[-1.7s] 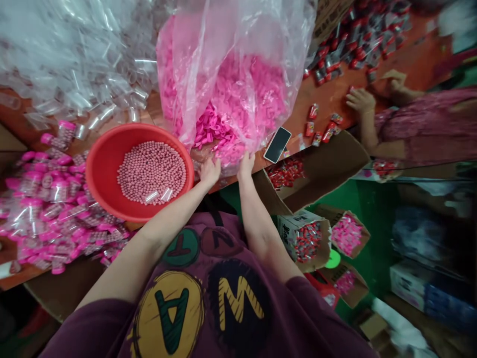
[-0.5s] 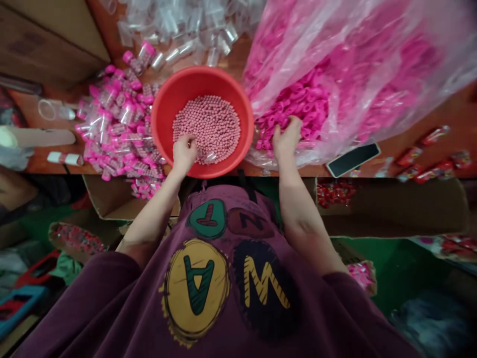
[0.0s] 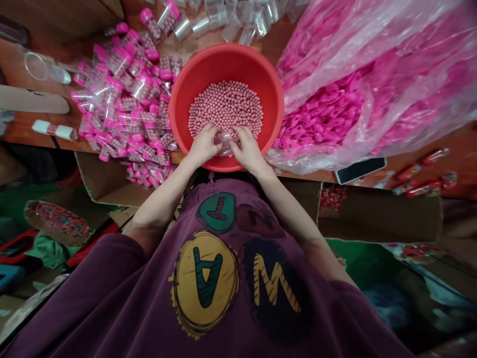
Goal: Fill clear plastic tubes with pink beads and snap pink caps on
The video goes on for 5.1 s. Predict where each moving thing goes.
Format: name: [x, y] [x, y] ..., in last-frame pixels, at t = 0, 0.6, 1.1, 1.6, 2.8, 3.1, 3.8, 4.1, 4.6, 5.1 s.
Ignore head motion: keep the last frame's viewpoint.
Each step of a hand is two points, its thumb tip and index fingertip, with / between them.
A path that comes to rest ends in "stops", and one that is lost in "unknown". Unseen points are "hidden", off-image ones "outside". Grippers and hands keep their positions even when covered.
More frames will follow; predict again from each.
clear plastic tube: [221, 137] [221, 126] [247, 136] [241, 131] [245, 135] [247, 138] [240, 137] [240, 138] [238, 140] [234, 147]
pink cap: hidden hidden hidden [290, 142] [250, 123] [250, 124] [243, 126] [244, 126] [240, 130] [238, 138]
left hand: [220, 144]/[222, 134] [223, 133]/[225, 125] [246, 138]/[251, 138] [244, 139]/[253, 126] [253, 121]/[256, 123] [255, 119]/[257, 123] [246, 127]/[246, 131] [245, 126]/[246, 132] [246, 133]/[246, 133] [243, 138]/[242, 143]
right hand: [229, 137]/[229, 128] [232, 137]/[227, 133] [239, 154]/[234, 153] [286, 142]/[289, 139] [255, 126]/[248, 122] [256, 136]/[246, 120] [231, 147]/[240, 117] [230, 146]/[240, 116] [227, 153]/[238, 120] [240, 144]/[235, 134]

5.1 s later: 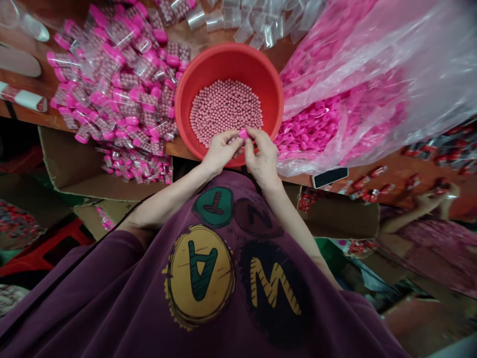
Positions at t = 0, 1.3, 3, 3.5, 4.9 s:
pink cap: [243, 134] [241, 144] hidden hidden hidden
clear plastic tube: hidden hidden [232, 142] [222, 111] [250, 127]
left hand: [247, 135]/[247, 139] [245, 152]/[245, 144] unknown
right hand: [245, 140]/[240, 130] [233, 155]/[238, 139] [228, 146]/[228, 138] [253, 133]/[254, 132] [274, 140]/[274, 131]

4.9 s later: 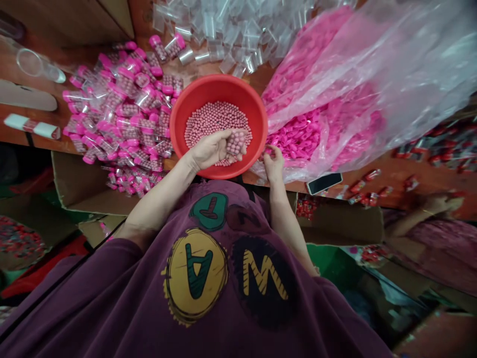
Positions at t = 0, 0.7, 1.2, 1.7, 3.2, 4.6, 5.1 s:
clear plastic tube: [236, 143] [236, 141] [238, 142] [233, 147] [231, 143] [237, 144] [230, 151]
pink cap: [268, 150] [247, 132] [245, 133] [242, 138] [257, 132] [253, 135] [240, 143]
left hand: [235, 130]/[246, 136] [246, 141]/[242, 137] [246, 150]/[248, 142] [233, 131]/[245, 137] [228, 121]/[242, 130] [237, 148]/[241, 139] [232, 137]/[239, 147]
right hand: [264, 151]/[264, 144] [250, 135]/[251, 124] [248, 140]/[245, 132] [247, 137]/[242, 133] [268, 133]/[255, 126] [261, 134]/[250, 129] [244, 143]/[239, 142]

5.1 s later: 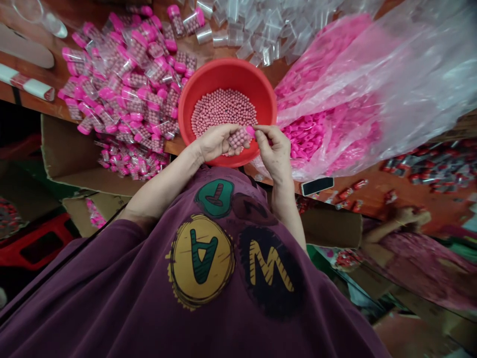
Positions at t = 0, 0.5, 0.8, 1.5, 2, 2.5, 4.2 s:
clear plastic tube: [238, 139] [238, 139] [238, 136] [241, 141] [235, 142] [236, 144] [196, 76]
pink cap: [250, 131] [250, 134] [254, 127] [246, 131] [240, 134] [239, 137] [201, 63]
left hand: [243, 124]/[248, 136] [239, 121]/[247, 134] [241, 123]/[246, 130] [255, 128]/[249, 137] [247, 135]/[242, 138] [244, 134]/[241, 142] [208, 68]/[207, 71]
right hand: [256, 131]/[249, 130] [254, 138]/[248, 134] [260, 128]/[254, 121] [251, 134]/[242, 129] [248, 135]/[253, 124] [225, 149]/[234, 133] [228, 134]/[234, 121]

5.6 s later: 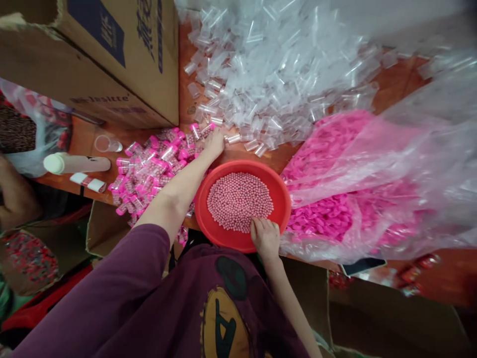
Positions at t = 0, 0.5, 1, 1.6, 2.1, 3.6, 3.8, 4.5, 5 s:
clear plastic tube: hidden [232, 136] [237, 184] [257, 206] [259, 209] [260, 216] [259, 217] [253, 223] [243, 213]
pink cap: hidden hidden hidden [296, 215] [311, 221] [266, 209] [264, 213] [260, 218] [248, 206]
left hand: [222, 143]/[227, 137] [232, 136]/[235, 129] [237, 189]/[238, 182] [259, 211]/[261, 205] [268, 222]/[264, 206] [261, 222]/[266, 207] [261, 218]/[264, 208] [258, 225]/[257, 216] [248, 211]/[247, 210]
right hand: [253, 222]/[250, 218] [249, 220]/[248, 217] [246, 220]/[244, 218] [296, 214]/[294, 208] [303, 214]/[302, 209] [269, 213]/[265, 204] [269, 219]/[261, 208] [254, 227]/[259, 210] [237, 214]/[243, 202]

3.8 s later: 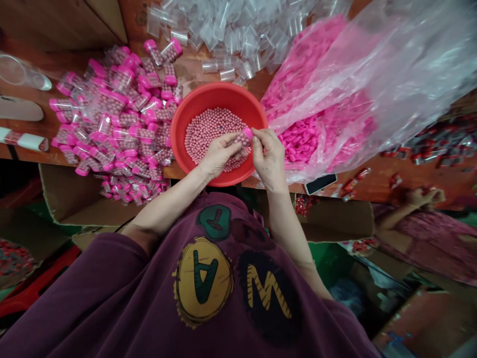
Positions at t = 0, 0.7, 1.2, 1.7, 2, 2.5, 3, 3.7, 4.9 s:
clear plastic tube: [243, 142] [238, 146] [227, 145] [169, 113] hidden hidden hidden hidden hidden
pink cap: [247, 133] [244, 141] [231, 137] [174, 106] hidden hidden hidden hidden hidden
clear plastic tube: hidden hidden hidden hidden [230, 68] [230, 68] [229, 99] [228, 142] [228, 142]
clear plastic tube: hidden hidden hidden hidden hidden hidden [247, 88] [245, 90] [221, 167]
left hand: [245, 141]/[247, 134] [243, 145]/[241, 140] [232, 140]/[231, 139] [174, 109]/[176, 100] [214, 84]/[217, 65] [226, 80]/[235, 71] unknown
right hand: [253, 136]/[245, 131] [239, 151]/[242, 134] [221, 149]/[226, 137] [221, 139]/[226, 119] [243, 155]/[238, 154] stops

